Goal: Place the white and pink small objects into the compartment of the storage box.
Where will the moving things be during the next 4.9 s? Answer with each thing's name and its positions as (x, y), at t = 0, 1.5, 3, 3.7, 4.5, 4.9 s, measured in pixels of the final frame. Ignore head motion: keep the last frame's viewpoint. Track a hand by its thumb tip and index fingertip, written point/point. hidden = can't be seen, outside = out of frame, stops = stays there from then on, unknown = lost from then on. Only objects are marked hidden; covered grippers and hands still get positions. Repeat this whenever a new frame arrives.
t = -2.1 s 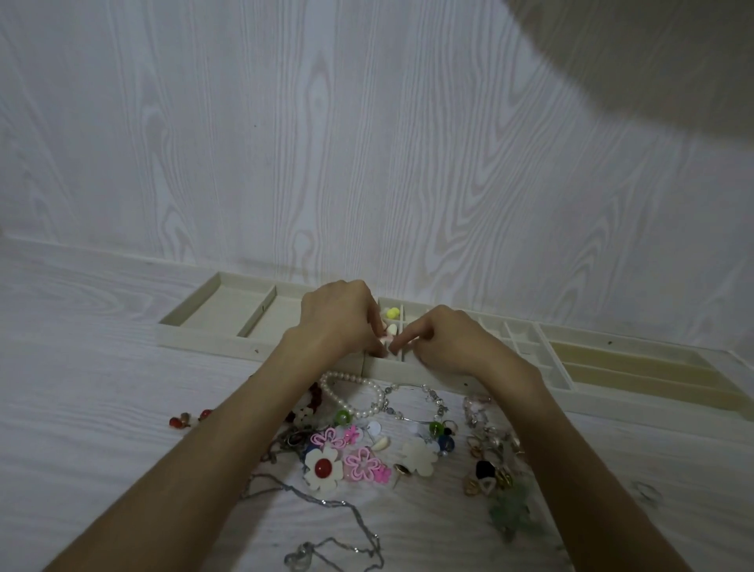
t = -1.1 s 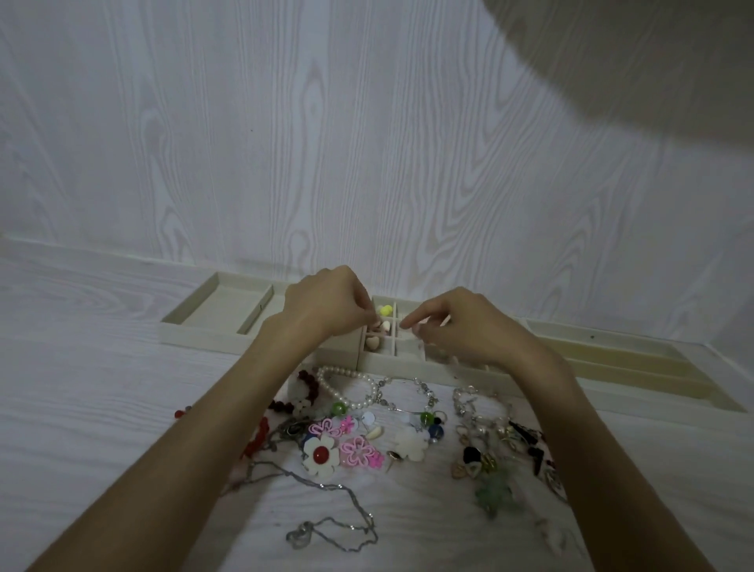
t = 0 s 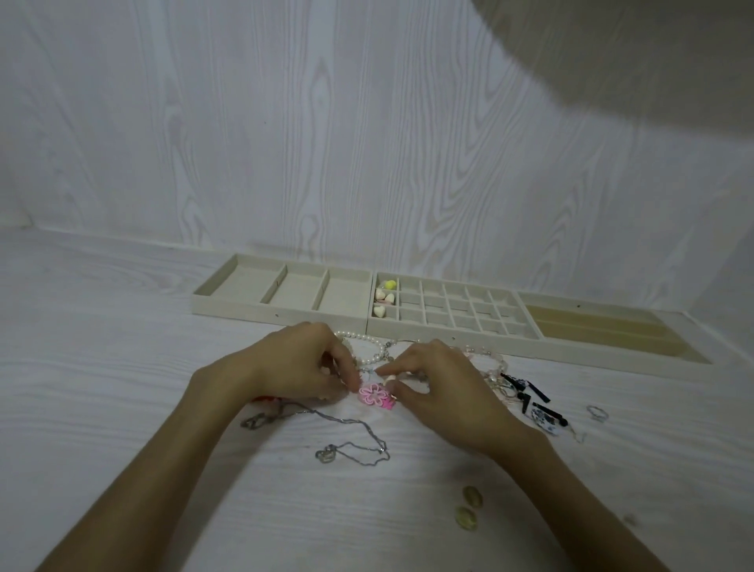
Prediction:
white and pink heart earring: (388, 380) (390, 301) (391, 312) stops
left hand: (347, 385)/(365, 387) (382, 304)/(387, 297) (364, 301)/(388, 314) (368, 297)/(395, 310) (382, 291)/(380, 287) (383, 298)/(382, 294)
right hand: (384, 376)/(371, 362) (391, 288)/(397, 290) (395, 304)/(388, 302) (392, 313)/(391, 306) (386, 309)/(382, 309) (392, 311)/(390, 305)

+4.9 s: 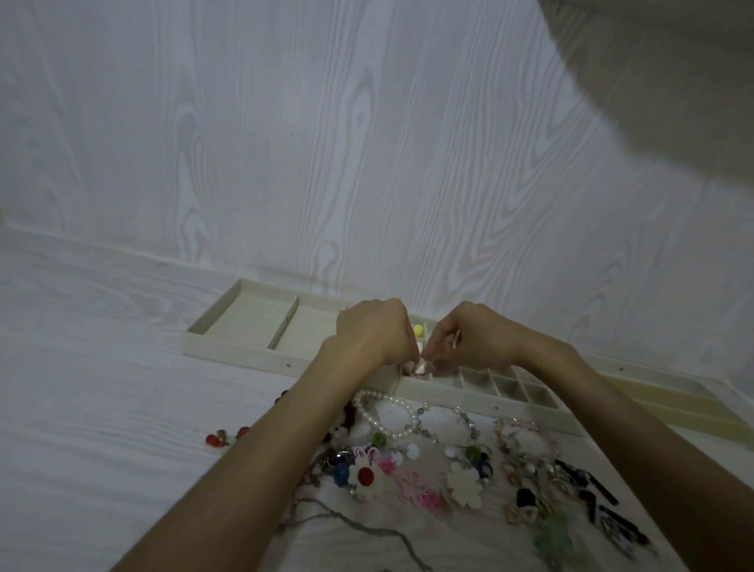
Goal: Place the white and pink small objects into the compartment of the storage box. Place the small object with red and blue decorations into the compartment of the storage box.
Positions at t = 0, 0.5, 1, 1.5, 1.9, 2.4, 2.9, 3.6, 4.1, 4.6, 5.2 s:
left hand: (413, 350)/(411, 343) (436, 357)/(422, 349) (428, 360)/(423, 360) (411, 348)/(415, 342) (399, 336)/(397, 325) (405, 344)/(398, 332) (416, 343)/(411, 332) (416, 363)/(409, 357) (397, 358)/(401, 359) (390, 340)/(395, 330) (422, 425)/(445, 426)
right hand: (424, 367)/(421, 360) (453, 359)/(437, 360) (425, 369)/(422, 361) (414, 367)/(417, 362) (436, 372)/(444, 363) (431, 355)/(408, 355) (433, 357)/(413, 364) (451, 348)/(415, 368) (442, 339)/(415, 364) (498, 340)/(479, 348) (475, 510)/(454, 457)

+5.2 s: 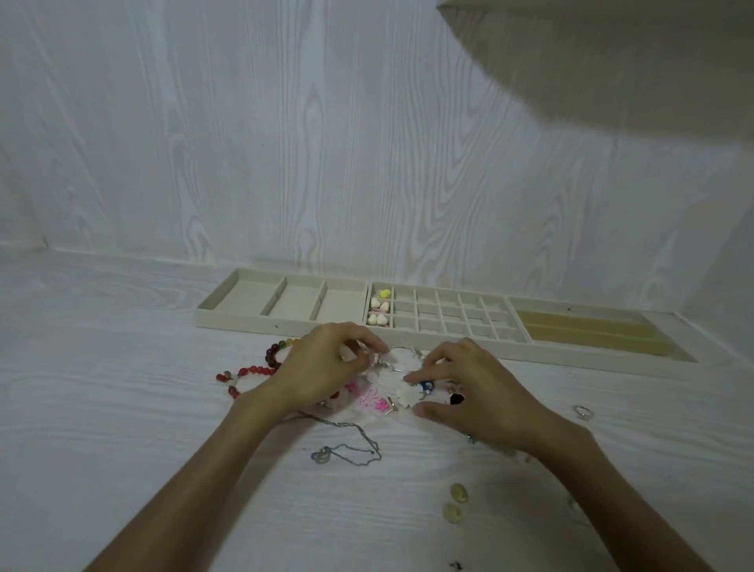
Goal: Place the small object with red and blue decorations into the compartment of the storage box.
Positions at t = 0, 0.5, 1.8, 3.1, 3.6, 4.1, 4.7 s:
white flower earring with red center and blue bead: (409, 393) (407, 358) (415, 268) (404, 295) stops
left hand: (373, 354)/(389, 352) (381, 347)/(409, 338) (408, 252)/(402, 247) (406, 289)/(402, 285) (403, 285)/(399, 280) (399, 264)/(395, 267) (328, 316)/(329, 325)
right hand: (410, 405)/(398, 374) (421, 356)/(406, 350) (410, 270)/(413, 262) (429, 292)/(403, 295) (427, 290)/(404, 296) (434, 252)/(410, 257) (332, 372)/(316, 369)

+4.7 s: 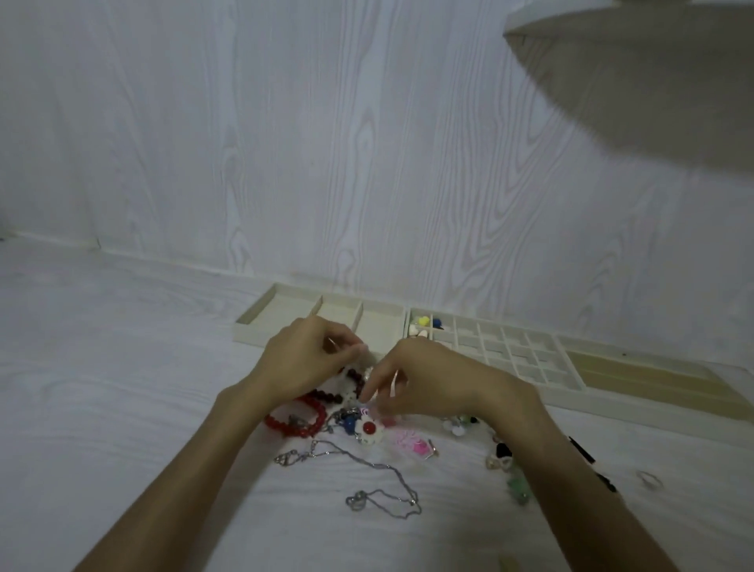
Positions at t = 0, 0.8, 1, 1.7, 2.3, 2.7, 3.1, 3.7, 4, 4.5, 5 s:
white flower earring with red center and blue bead: (369, 428) (390, 339) (416, 313) (443, 305) (446, 323) stops
left hand: (369, 343)/(368, 353) (349, 286)/(397, 331) (425, 312)/(439, 316) (452, 301)/(440, 293) (451, 315)/(450, 312) (438, 311)/(445, 308) (430, 304)/(443, 306) (415, 289)/(438, 300) (419, 291)/(431, 306) (410, 301)/(410, 306) (410, 307)/(426, 312)
right hand: (371, 407)/(354, 401) (396, 322)/(388, 308) (429, 293)/(419, 271) (462, 299)/(462, 291) (455, 316)/(454, 307) (447, 318)/(444, 310) (477, 302)/(452, 299) (470, 312)/(444, 309) (475, 307)/(446, 299) (444, 323)/(417, 297) (451, 320)/(422, 301)

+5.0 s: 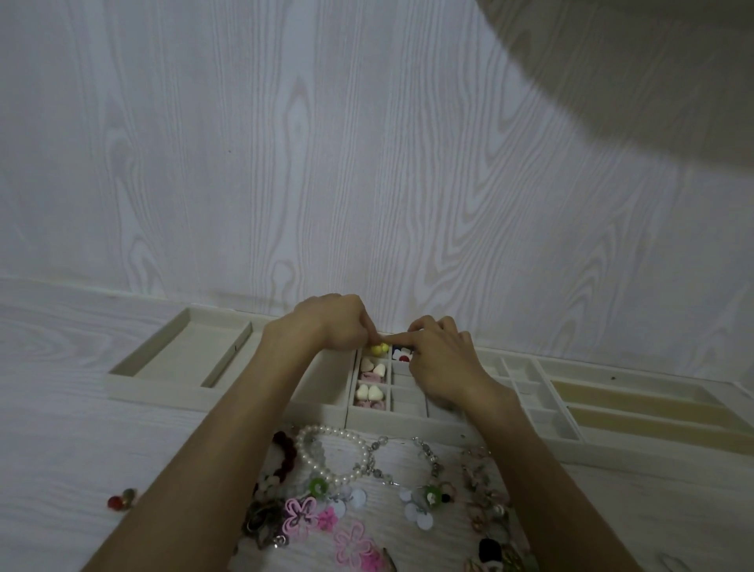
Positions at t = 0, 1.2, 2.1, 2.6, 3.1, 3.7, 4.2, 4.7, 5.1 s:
green bead earring with white discs: (426, 500) (426, 500) (426, 500) (422, 516) (440, 449) (413, 342) (410, 362) (403, 368) (410, 374)
left hand: (362, 335)/(383, 338) (383, 345)/(389, 338) (357, 343)/(365, 341) (373, 512)/(401, 490) (442, 457)/(439, 441) (426, 364)/(424, 325) (412, 357)/(412, 356) (387, 339)/(404, 342) (381, 357)/(412, 362)
right hand: (414, 349)/(379, 324) (423, 344)/(389, 326) (458, 371)/(418, 378) (429, 523)/(418, 503) (443, 431)/(444, 440) (413, 310)/(421, 319) (409, 343)/(424, 358) (393, 364)/(407, 367) (410, 347)/(417, 350)

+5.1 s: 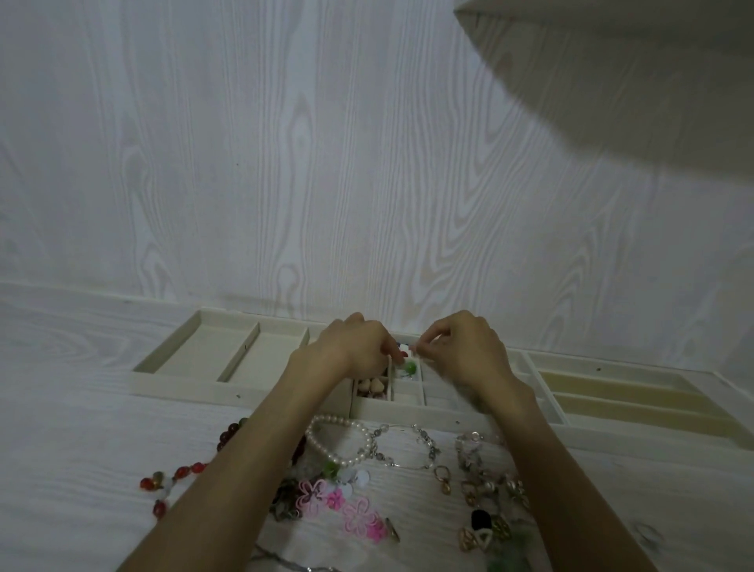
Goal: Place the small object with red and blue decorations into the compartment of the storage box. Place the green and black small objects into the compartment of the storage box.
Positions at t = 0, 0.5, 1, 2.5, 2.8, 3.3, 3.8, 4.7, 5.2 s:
green bead earring with white discs: (335, 472) (335, 472) (335, 472) (335, 472) (335, 472) (335, 472) (328, 475) (380, 371) (413, 320)
left hand: (381, 353)/(410, 357) (382, 356)/(413, 368) (430, 412)/(450, 410) (382, 456)/(411, 443) (389, 416)/(411, 413) (242, 412)/(268, 405) (328, 467)/(329, 452) (375, 353)/(378, 359) (416, 303)/(417, 298)
right hand: (407, 342)/(414, 346) (456, 331)/(431, 331) (501, 493)/(474, 489) (517, 519)/(503, 508) (530, 466)/(524, 463) (500, 455)/(502, 460) (464, 491)/(459, 500) (386, 364)/(380, 348) (415, 314)/(414, 314)

